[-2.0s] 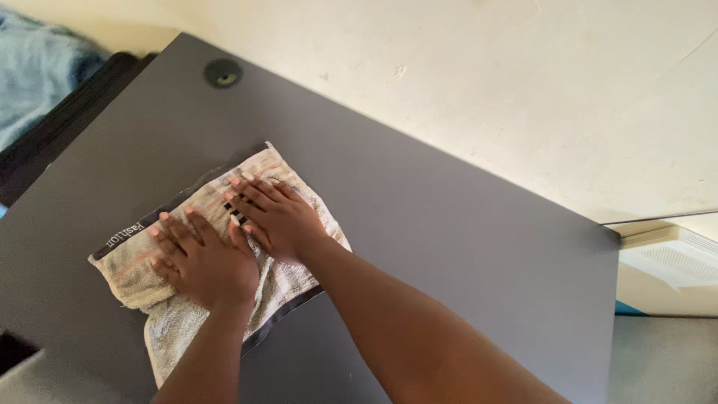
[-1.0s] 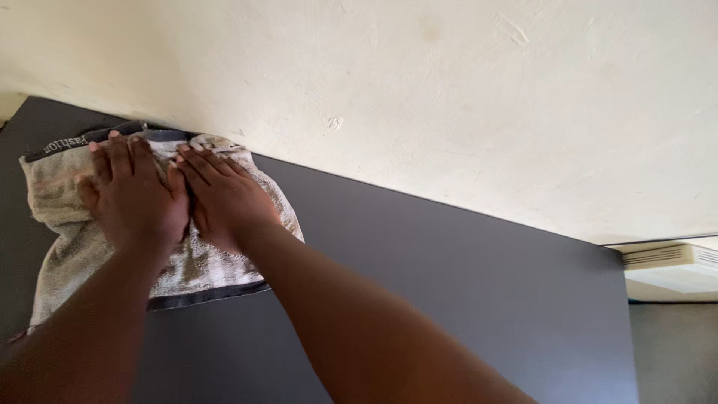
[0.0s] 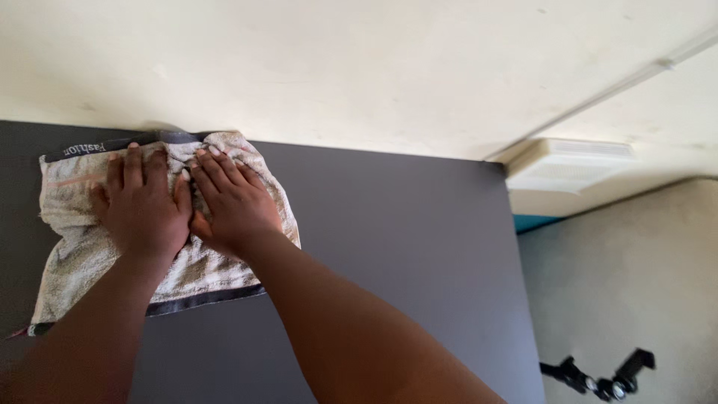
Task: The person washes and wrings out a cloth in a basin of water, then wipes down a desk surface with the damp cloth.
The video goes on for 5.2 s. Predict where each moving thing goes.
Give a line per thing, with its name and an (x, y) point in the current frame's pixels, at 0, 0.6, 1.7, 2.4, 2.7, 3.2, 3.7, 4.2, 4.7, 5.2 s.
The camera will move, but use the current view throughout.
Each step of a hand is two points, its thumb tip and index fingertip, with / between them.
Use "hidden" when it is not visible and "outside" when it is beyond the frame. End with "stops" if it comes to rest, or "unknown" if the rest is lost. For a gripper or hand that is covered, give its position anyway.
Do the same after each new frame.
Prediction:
beige cloth with dark borders: (166, 227) (274, 232) (394, 210) (399, 203) (403, 207) (409, 250) (417, 343) (400, 378) (392, 390) (411, 373)
left hand: (180, 179)/(157, 154) (295, 194)/(278, 166) (414, 181)/(410, 152) (434, 181)/(443, 161) (438, 191)/(446, 166) (442, 228)/(447, 201) (450, 315)/(456, 280) (438, 347)/(443, 308) (435, 369)/(440, 322) (448, 359)/(441, 312)
right hand: (194, 208)/(196, 160) (314, 219)/(314, 177) (437, 205)/(444, 171) (444, 207)/(460, 177) (450, 206)/(462, 191) (452, 256)/(470, 237) (455, 351)/(491, 325) (439, 393)/(483, 366) outside/(481, 381) (459, 386)/(480, 368)

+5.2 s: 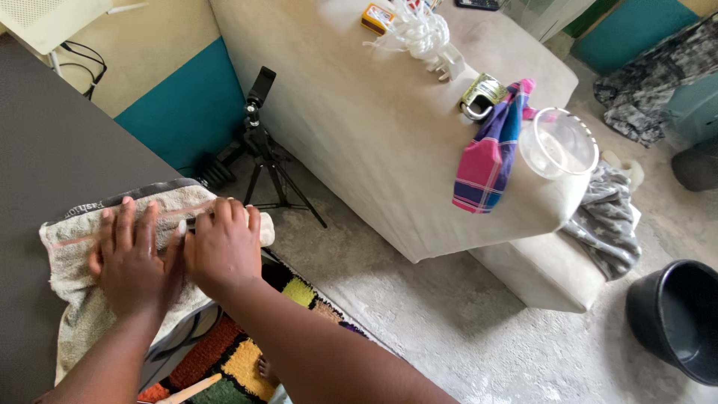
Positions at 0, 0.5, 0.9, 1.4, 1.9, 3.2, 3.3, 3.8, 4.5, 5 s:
beige cloth with dark borders: (144, 269) (140, 263) (142, 267) (139, 262) (163, 280) (163, 280) (163, 280) (163, 280) hidden hidden
left hand: (178, 232)/(153, 206) (147, 210)/(137, 225) (156, 209)/(140, 227) (155, 210)/(135, 219) (91, 206)/(132, 205) (110, 245)/(100, 251) (113, 242)/(101, 252) (212, 209)/(204, 215) (527, 138)/(517, 138) (658, 203)/(639, 202)
right hand: (187, 240)/(205, 213) (150, 177)/(168, 155) (167, 163)/(171, 165) (159, 178)/(160, 180) (151, 205)/(143, 206) (193, 250)/(192, 252) (205, 249)/(208, 251) (311, 235)/(305, 238) (530, 206)/(524, 209) outside/(658, 177)

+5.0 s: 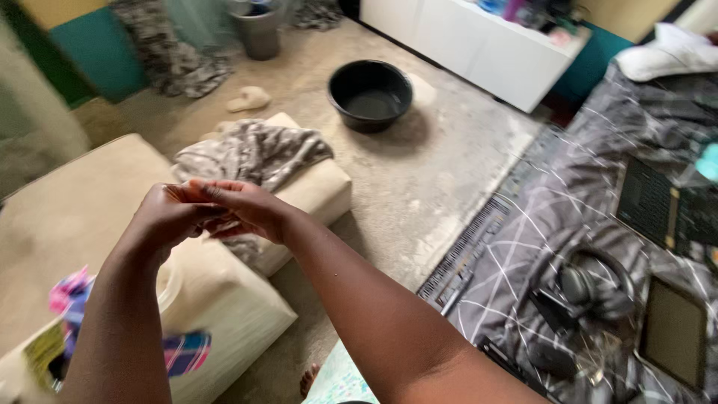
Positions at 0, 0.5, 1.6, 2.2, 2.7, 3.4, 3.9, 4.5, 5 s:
left hand: (221, 205)/(220, 211) (252, 138)/(251, 141) (190, 127)/(173, 106) (148, 137)/(146, 132) (157, 159)/(153, 156) (137, 174)/(123, 156) (146, 161)/(112, 133) (130, 187)/(81, 170) (97, 174)/(48, 155)
right hand: (202, 184)/(194, 197) (273, 142)/(266, 154) (185, 114)/(182, 126) (144, 135)/(146, 146) (174, 142)/(173, 133) (143, 136)/(122, 130) (137, 147)/(102, 125) (141, 133)/(109, 109) (110, 138)/(77, 118)

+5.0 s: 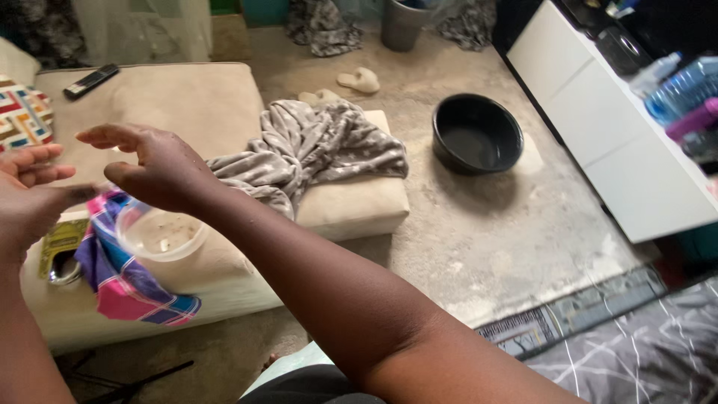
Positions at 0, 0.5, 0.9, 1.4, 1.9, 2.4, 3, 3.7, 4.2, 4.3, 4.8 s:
left hand: (98, 187)/(52, 150) outside outside outside outside outside outside outside outside outside outside
right hand: (117, 171)/(86, 137) outside outside outside outside outside outside outside outside outside outside

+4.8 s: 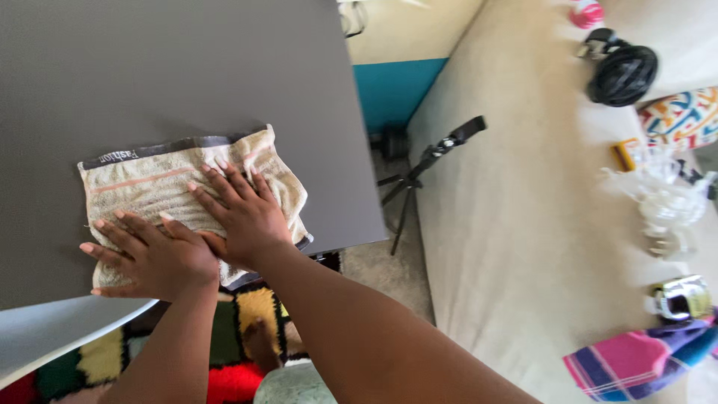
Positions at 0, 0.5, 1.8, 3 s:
beige cloth with dark borders: (191, 211) (306, 201) (313, 219) (313, 215)
left hand: (163, 217)/(115, 211) (278, 187)/(235, 176) (327, 243)/(334, 197) (315, 224)/(333, 196)
right hand: (198, 235)/(192, 185) (311, 213)/(315, 166) (326, 221)/(351, 236) (334, 234)/(335, 246)

